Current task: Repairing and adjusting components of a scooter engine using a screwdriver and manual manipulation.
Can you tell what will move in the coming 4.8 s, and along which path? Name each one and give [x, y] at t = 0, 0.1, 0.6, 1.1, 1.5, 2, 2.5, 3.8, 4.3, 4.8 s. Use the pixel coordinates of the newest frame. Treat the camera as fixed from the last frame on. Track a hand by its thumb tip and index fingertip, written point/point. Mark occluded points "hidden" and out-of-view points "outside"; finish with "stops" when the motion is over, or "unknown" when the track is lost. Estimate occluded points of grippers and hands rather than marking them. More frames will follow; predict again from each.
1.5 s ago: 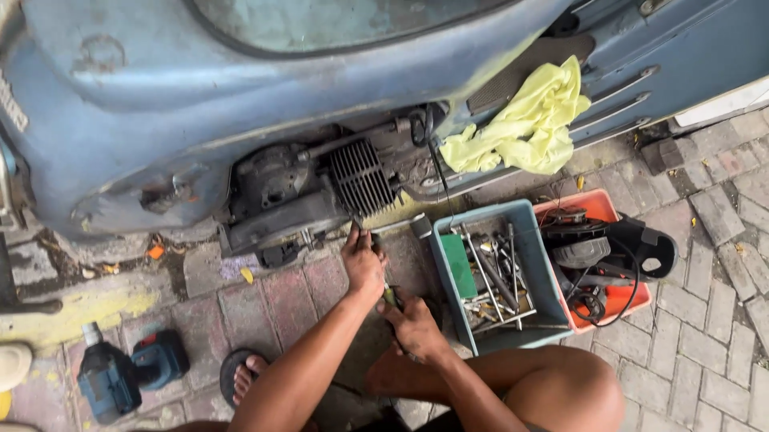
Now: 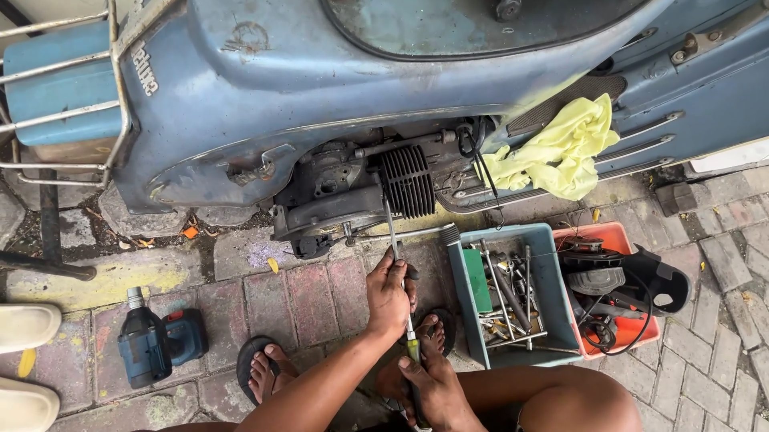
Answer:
long screwdriver with green and black handle: [407, 318] [407, 318] [408, 317] [404, 314] [417, 306] [386, 308] [408, 306] [426, 298] [401, 303] [432, 295]
left hand: [403, 264]/[408, 254] [404, 264]/[407, 250] [405, 265]/[408, 251] [402, 262]/[406, 250] [409, 248]/[412, 247] [386, 244]/[394, 237] [395, 241]/[405, 234] [406, 235]/[412, 232] [398, 235]/[405, 235] [409, 231]/[417, 233]
right hand: [403, 357]/[413, 335] [403, 357]/[403, 350] [402, 355]/[409, 332] [399, 351]/[402, 334] [413, 336]/[421, 343] [379, 333]/[383, 345] [414, 331]/[406, 326] [432, 325]/[431, 336] [396, 332]/[390, 323] [440, 324]/[442, 306]

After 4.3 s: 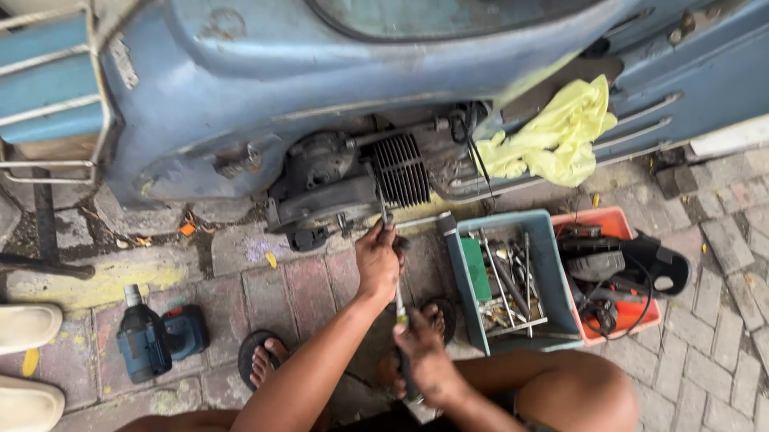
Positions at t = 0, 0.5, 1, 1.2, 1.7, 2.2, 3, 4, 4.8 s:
long screwdriver with green and black handle: [398, 295] [429, 286] [418, 292] [434, 284] [392, 299] [424, 296] [418, 296] [405, 311] [399, 298]
left hand: [393, 227]/[400, 227] [404, 222]/[412, 224] [396, 227]/[405, 224] [405, 221]/[413, 223] [387, 232]/[395, 228] [401, 226]/[406, 226] [397, 225]/[402, 214] [399, 248]/[405, 236] [393, 225]/[398, 217]
right hand: [393, 324]/[387, 315] [437, 314]/[440, 296] [422, 317]/[422, 303] [446, 310]/[444, 289] [389, 329]/[392, 334] [427, 317]/[433, 298] [421, 317]/[416, 303] [398, 354]/[398, 345] [390, 329]/[391, 323]

